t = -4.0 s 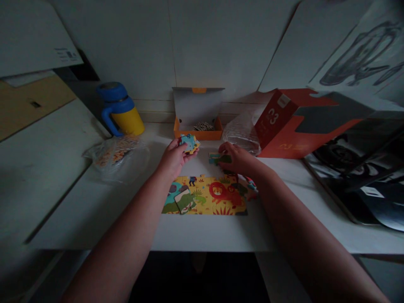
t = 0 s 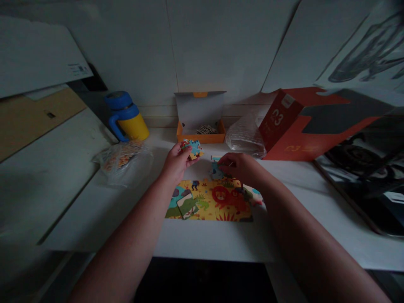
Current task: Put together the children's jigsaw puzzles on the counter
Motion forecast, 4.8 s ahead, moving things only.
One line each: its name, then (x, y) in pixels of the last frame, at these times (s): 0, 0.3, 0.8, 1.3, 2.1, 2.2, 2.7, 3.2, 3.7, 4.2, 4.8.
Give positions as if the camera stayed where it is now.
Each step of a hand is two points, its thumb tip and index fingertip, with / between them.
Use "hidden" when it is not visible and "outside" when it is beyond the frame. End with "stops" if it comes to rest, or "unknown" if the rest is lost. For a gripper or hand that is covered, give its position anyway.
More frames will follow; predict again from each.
stack of jigsaw pieces: (192, 150) (192, 150) (193, 150) (193, 151) (198, 153) (198, 153) (207, 162) (208, 166) stops
left hand: (193, 146)/(190, 145) (193, 147)/(190, 145) (193, 147)/(191, 145) (195, 147)/(192, 146) (199, 150)/(196, 148) (199, 150)/(197, 148) (209, 159)/(207, 158) (211, 162)/(209, 160) stops
right hand: (222, 169)/(219, 167) (224, 170)/(219, 167) (222, 180)/(217, 168) (223, 179)/(217, 171) (225, 178)/(223, 168) (226, 179)/(225, 169) (233, 170)/(230, 169) (231, 172)/(228, 171) (226, 174)/(225, 169) (232, 168)/(229, 164) (228, 164)/(221, 164)

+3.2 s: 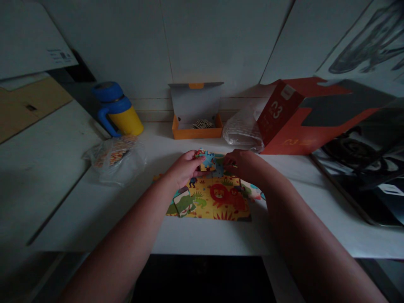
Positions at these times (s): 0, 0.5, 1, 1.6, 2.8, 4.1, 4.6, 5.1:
stack of jigsaw pieces: (205, 161) (206, 161) (205, 161) (205, 161) (202, 158) (194, 148) (190, 146) (191, 147)
blue and yellow jigsaw piece: hidden hidden hidden hidden hidden (211, 156) (205, 167) (205, 170)
left hand: (207, 157)/(206, 156) (209, 158)/(207, 156) (209, 158)/(207, 157) (207, 158)/(206, 157) (204, 154)/(201, 153) (196, 142)/(194, 144) (190, 138)/(189, 140) (190, 140)/(190, 141)
right hand: (228, 167)/(225, 166) (223, 169)/(222, 164) (229, 163)/(226, 159) (225, 159)/(218, 159) (213, 161)/(215, 151) (211, 155)/(215, 152) (208, 167)/(209, 164) (207, 176)/(206, 167)

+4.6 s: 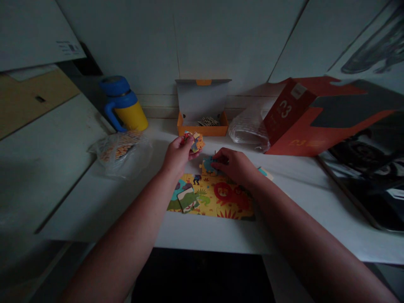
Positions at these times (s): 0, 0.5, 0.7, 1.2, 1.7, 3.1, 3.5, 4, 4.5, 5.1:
stack of jigsaw pieces: (195, 143) (196, 144) (198, 145) (203, 149) (173, 128) (157, 124) (167, 127) (182, 135) (172, 130) (174, 131)
orange and brown jigsaw piece: hidden hidden hidden (212, 151) (213, 154) (165, 165) (167, 166) hidden hidden hidden
orange animal jigsaw piece: hidden hidden hidden hidden hidden hidden hidden (195, 147) (181, 164) (182, 167)
left hand: (195, 135)/(194, 137) (196, 137)/(195, 138) (199, 138)/(198, 140) (208, 143)/(207, 146) (168, 122)/(168, 125) (149, 120)/(154, 120) (164, 119)/(164, 122) (186, 130)/(185, 132) (173, 124)/(173, 127) (173, 125)/(175, 128)
right hand: (213, 165)/(213, 162) (211, 174)/(210, 164) (211, 167)/(212, 159) (215, 155)/(219, 151) (218, 156)/(215, 146) (172, 164)/(173, 162) (184, 147)/(184, 147) (195, 150)/(203, 147) (186, 160)/(187, 159) (185, 165)/(183, 158)

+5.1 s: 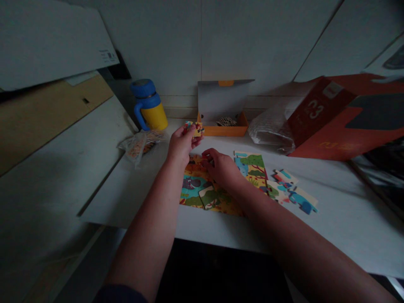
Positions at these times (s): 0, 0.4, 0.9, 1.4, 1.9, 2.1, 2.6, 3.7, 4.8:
yellow and red jigsaw piece: hidden hidden (202, 131) (217, 150) (215, 165) (215, 166) (214, 166) (219, 169) (219, 169)
blue and cream jigsaw piece: (304, 201) (304, 201) (304, 201) (304, 201) (304, 201) (304, 201) (304, 201) hidden (238, 155)
left hand: (196, 123)/(197, 127) (196, 124)/(197, 126) (199, 129)/(201, 129) (217, 149)/(216, 146) (207, 144)/(210, 149) (205, 146)/(209, 151) (206, 148)/(209, 151) (194, 149)/(190, 151) (214, 150)/(213, 155)
right hand: (204, 162)/(203, 156) (200, 166)/(204, 161) (211, 155)/(207, 156) (220, 147)/(217, 143) (218, 161)/(216, 160) (215, 165)/(215, 159) (214, 168)/(215, 164) unknown

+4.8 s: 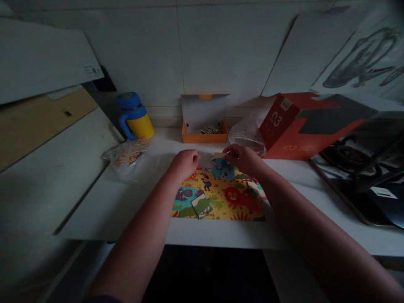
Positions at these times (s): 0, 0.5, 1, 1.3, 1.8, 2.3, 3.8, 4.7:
cloud and red hill jigsaw piece: (260, 179) (260, 179) (260, 179) (260, 179) (259, 178) (247, 167) (202, 161) hidden
green, cream and red jigsaw piece: (256, 190) (256, 190) (256, 190) (256, 190) (256, 190) (256, 190) (256, 191) (241, 171)
left hand: (199, 157)/(198, 161) (206, 163)/(208, 161) (208, 165)/(211, 166) (207, 164)/(214, 166) (205, 165)/(215, 167) (211, 162)/(217, 163) (199, 163)/(198, 158) (203, 164)/(209, 165)
right hand: (226, 158)/(224, 155) (222, 159)/(219, 155) (226, 155)/(222, 153) (245, 150)/(243, 153) (257, 185)/(265, 179) (246, 166)/(249, 165) (256, 199)/(251, 182) (235, 171)/(237, 170)

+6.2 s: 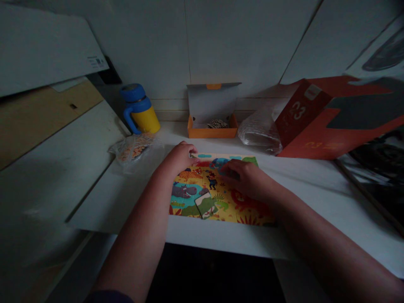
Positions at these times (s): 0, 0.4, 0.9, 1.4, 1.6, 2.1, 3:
green treetop corner jigsaw piece: (206, 205) (206, 206) (217, 165) (184, 155) (184, 156) (184, 157) hidden
left hand: (198, 161)/(197, 154) (198, 160)/(198, 155) (215, 167)/(212, 167) (180, 153)/(182, 150) (181, 154)/(183, 151) (189, 159)/(189, 155) (203, 163)/(206, 163)
right hand: (222, 179)/(220, 175) (213, 220)/(204, 196) (217, 173)/(224, 167) (221, 169)/(223, 165) (221, 170)/(223, 167) (218, 176)/(218, 173) (233, 160)/(232, 151)

